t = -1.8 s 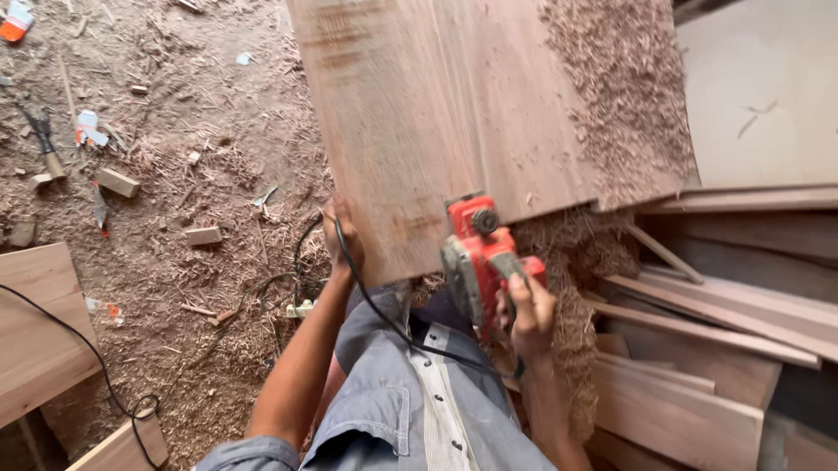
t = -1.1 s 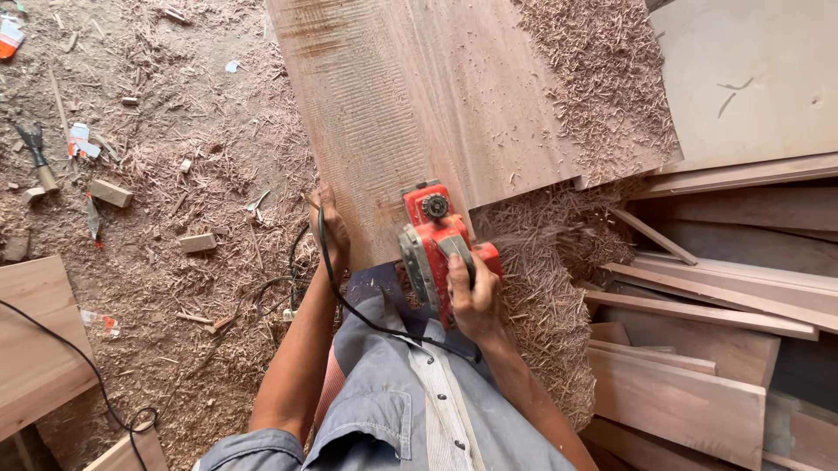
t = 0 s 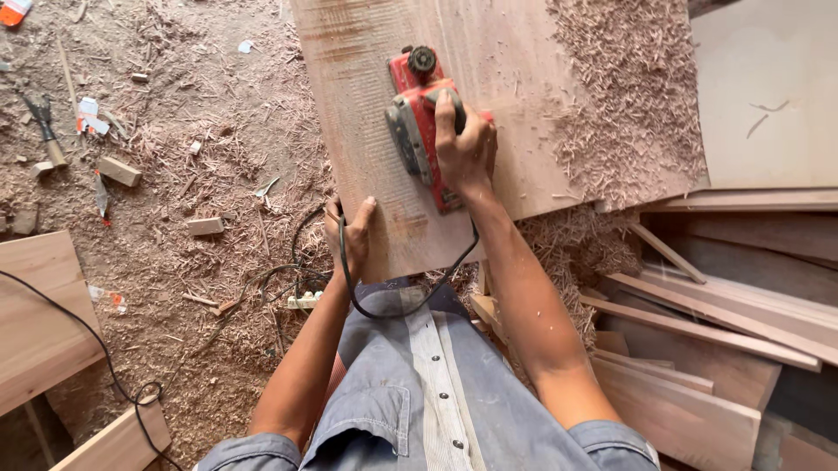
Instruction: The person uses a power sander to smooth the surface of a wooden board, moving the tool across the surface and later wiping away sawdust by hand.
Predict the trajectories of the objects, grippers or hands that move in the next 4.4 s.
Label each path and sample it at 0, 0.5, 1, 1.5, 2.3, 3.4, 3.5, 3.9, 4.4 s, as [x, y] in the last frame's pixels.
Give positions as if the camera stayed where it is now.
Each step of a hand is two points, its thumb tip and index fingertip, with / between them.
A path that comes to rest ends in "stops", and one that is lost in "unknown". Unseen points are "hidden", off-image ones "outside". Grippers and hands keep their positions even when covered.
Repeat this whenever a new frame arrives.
red electric planer: [429, 128] [404, 41] outside outside [455, 271] [399, 246] [398, 229] [391, 169] [383, 77]
black power cord: [390, 315] [414, 279] [430, 221] [424, 182] [370, 331] [330, 333] [331, 330] [345, 321] [376, 303]
left hand: [370, 200]/[348, 194] [372, 198]/[347, 193] [373, 198]/[346, 190] [357, 201]/[348, 202] [326, 201]/[347, 214] [320, 209]/[352, 214] [322, 208]/[354, 215] [326, 204]/[355, 212] [337, 202]/[353, 219]
right hand: [445, 95]/[440, 108] outside/[408, 13] outside outside [482, 282]/[468, 294] [409, 248]/[412, 259] [407, 231]/[411, 245] [397, 156]/[402, 176] [390, 44]/[395, 73]

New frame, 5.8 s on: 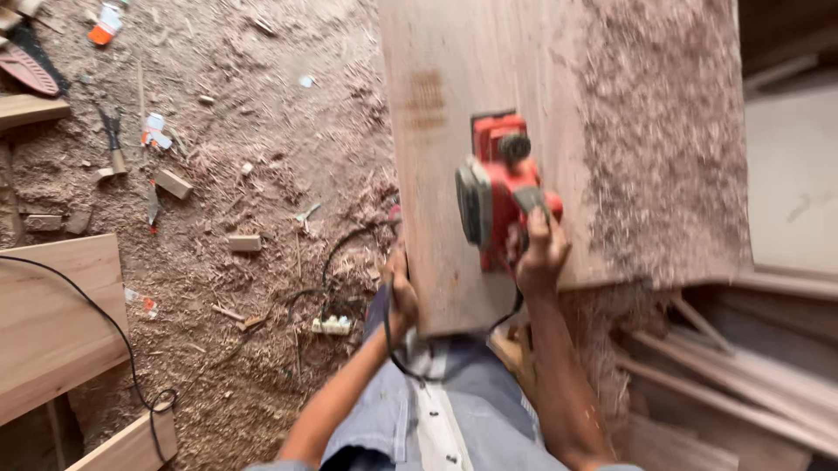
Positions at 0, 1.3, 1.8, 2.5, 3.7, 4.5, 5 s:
red electric planer: [504, 194] [446, 334] [435, 250] [417, 124] [429, 66] [421, 406] [417, 397]
black power cord: [419, 377] [375, 394] [384, 384] [424, 340] [455, 321] [337, 418] [329, 431]
small flat wooden stick: [385, 271] [356, 270] [360, 264] hidden hidden [303, 306] [292, 313]
left hand: [397, 249]/[415, 230] [364, 257]/[414, 264] [369, 250]/[414, 259] [415, 259]/[410, 248] [408, 267]/[400, 273] [313, 297]/[342, 301] [299, 305]/[332, 307]
right hand: [538, 211]/[517, 216] [454, 338]/[449, 340] [444, 239]/[444, 244] [424, 80]/[424, 101] [459, 54]/[449, 76] [437, 429]/[429, 429] [425, 414]/[425, 406]

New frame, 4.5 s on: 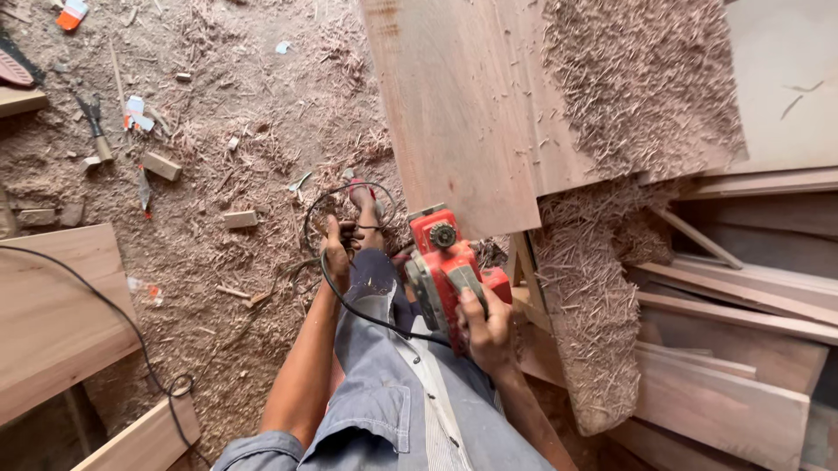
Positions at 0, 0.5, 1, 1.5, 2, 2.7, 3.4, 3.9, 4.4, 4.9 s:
red electric planer: [449, 277] [440, 262] [429, 230] [417, 186] [401, 124] [388, 34] outside [474, 172] [599, 305] [571, 330]
black power cord: [367, 318] [360, 330] [358, 311] [359, 290] [396, 245] [425, 170] [437, 143] [403, 248] [461, 251] hidden
small flat wooden stick: [318, 230] [308, 239] [309, 228] hidden hidden hidden hidden hidden [335, 225] [308, 207]
left hand: [328, 218]/[356, 225] [314, 229]/[346, 233] [312, 218]/[348, 222] [330, 203]/[362, 212] [401, 209]/[414, 193] [424, 192]/[413, 197] [421, 194]/[419, 191] [298, 237]/[291, 232] [336, 236]/[343, 243] [318, 218]/[323, 224]
right hand: [467, 292]/[459, 301] [455, 273]/[453, 277] [438, 225]/[437, 238] [416, 155]/[420, 174] [394, 63]/[400, 88] outside outside [528, 137]/[511, 135] [645, 301]/[636, 306] [632, 314]/[631, 322]

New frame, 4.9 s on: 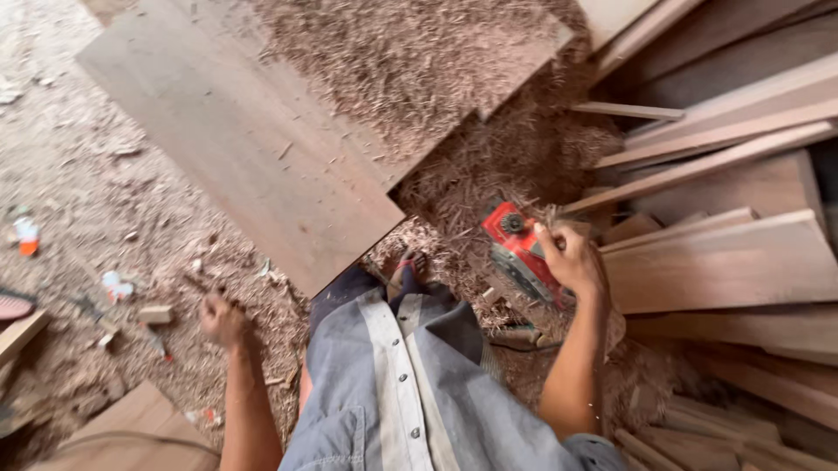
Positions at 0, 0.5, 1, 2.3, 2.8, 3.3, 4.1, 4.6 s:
small flat wooden stick: [199, 285] [299, 225] [257, 229] [299, 198] hidden hidden hidden hidden
left hand: [215, 290]/[226, 291] [320, 236]/[323, 226] [275, 230]/[281, 230] [250, 230]/[261, 238] [248, 229]/[263, 243] [249, 228]/[262, 246] [251, 222]/[262, 229] [261, 221]/[268, 223]
right hand: [539, 231]/[546, 237] [336, 244]/[332, 232] [287, 238]/[284, 226] [374, 137]/[371, 134] [398, 83]/[405, 64] outside outside [261, 110]/[262, 100]

